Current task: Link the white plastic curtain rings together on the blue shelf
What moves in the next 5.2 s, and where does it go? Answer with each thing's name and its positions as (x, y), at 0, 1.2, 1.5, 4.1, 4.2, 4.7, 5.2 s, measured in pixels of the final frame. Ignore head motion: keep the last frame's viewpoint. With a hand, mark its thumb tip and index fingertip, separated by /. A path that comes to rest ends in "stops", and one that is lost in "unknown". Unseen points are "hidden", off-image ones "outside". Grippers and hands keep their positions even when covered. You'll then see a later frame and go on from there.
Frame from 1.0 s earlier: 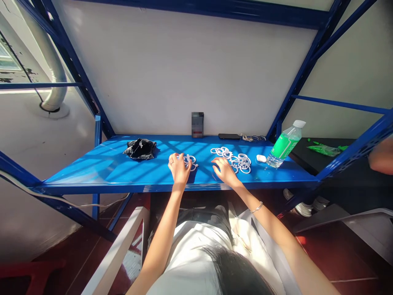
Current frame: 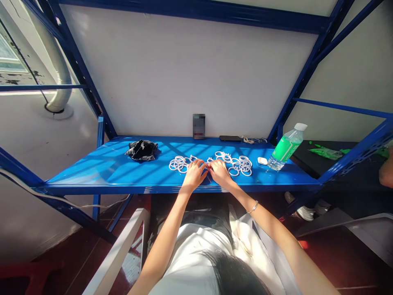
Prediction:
left hand: (206, 170)/(209, 166) (213, 171)/(209, 160) (214, 173)/(210, 163) (202, 156)/(206, 156) (200, 155)/(203, 155) (203, 157)/(206, 160) (215, 169)/(212, 160)
right hand: (210, 167)/(207, 169) (212, 168)/(209, 168) (213, 167)/(210, 168) (126, 240)/(128, 234) (159, 199)/(158, 197) (212, 167)/(209, 166) (214, 166)/(212, 168)

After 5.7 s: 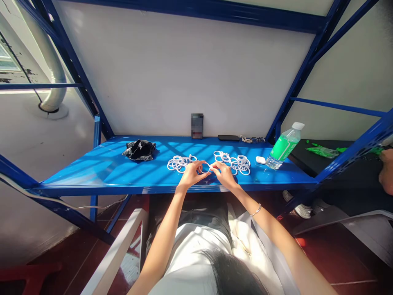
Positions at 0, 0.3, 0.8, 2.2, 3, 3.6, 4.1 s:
white plastic curtain ring: (205, 167) (205, 168) (195, 161) hidden hidden hidden hidden
left hand: (211, 172)/(208, 163) (211, 171)/(208, 165) (200, 162)/(195, 155) (209, 174)/(206, 173) (207, 170)/(207, 171) (208, 169)/(206, 170) (202, 170)/(208, 168)
right hand: (211, 167)/(210, 169) (211, 167)/(210, 170) (212, 167)/(208, 164) (212, 168)/(209, 166) (214, 165)/(211, 165) (209, 167)/(207, 169) (205, 174)/(204, 170)

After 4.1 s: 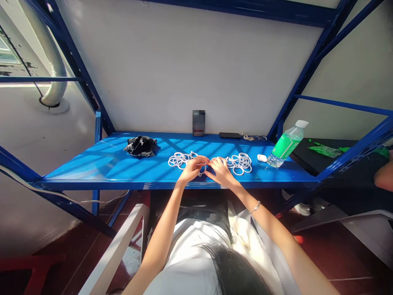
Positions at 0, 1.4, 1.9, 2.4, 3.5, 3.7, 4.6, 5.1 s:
white plastic curtain ring: (202, 169) (206, 162) (206, 164) (207, 164) (187, 160) hidden hidden hidden
white plastic curtain ring: hidden hidden hidden hidden (215, 162) (214, 161) (207, 162) (207, 162)
left hand: (203, 167)/(209, 165) (204, 157)/(205, 161) (214, 168)/(211, 156) (214, 168)/(210, 161) (192, 159)/(187, 154) (194, 159)/(190, 152) (209, 166)/(208, 166) (209, 165)/(207, 166)
right hand: (205, 171)/(205, 167) (211, 165)/(210, 163) (214, 163)/(212, 165) (214, 163)/(212, 165) (215, 164)/(214, 166) (214, 163)/(213, 166) (218, 162)/(211, 161) (221, 160)/(215, 159)

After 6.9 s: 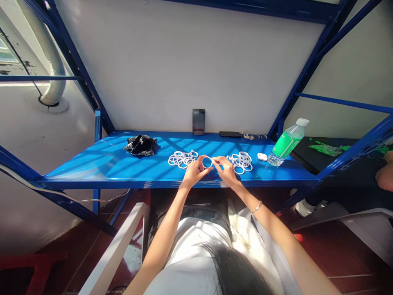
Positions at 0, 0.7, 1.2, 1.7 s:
white plastic curtain ring: (207, 162) (207, 165) (195, 157) hidden
left hand: (212, 168)/(208, 157) (212, 169)/(208, 161) (200, 159)/(194, 153) (177, 162)/(175, 158)
right hand: (214, 162)/(210, 161) (214, 163)/(212, 166) (219, 159)/(215, 157) (223, 169)/(218, 165)

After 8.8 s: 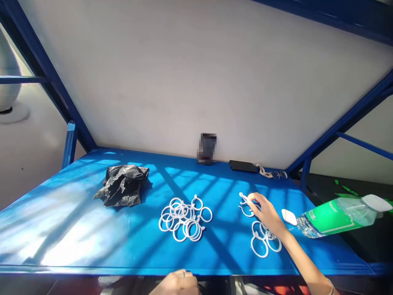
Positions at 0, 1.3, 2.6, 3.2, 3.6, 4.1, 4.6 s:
white plastic curtain ring: (245, 199) (208, 169) (204, 172) (202, 177) hidden hidden hidden
white plastic curtain ring: (247, 210) (208, 177) (205, 178) (214, 172) (215, 156) (259, 217) (247, 190)
left hand: (198, 292)/outside (211, 170)/(208, 176) (208, 174)/(205, 173) (204, 176)/(205, 177) (212, 194)/(216, 185) (219, 214)/(224, 203) (213, 204)/(218, 194)
right hand: (248, 199)/(249, 205) (211, 163)/(211, 167) (206, 167)/(211, 174) (209, 163)/(216, 169) (216, 147)/(219, 155) (239, 237)/(245, 215) (244, 194)/(243, 194)

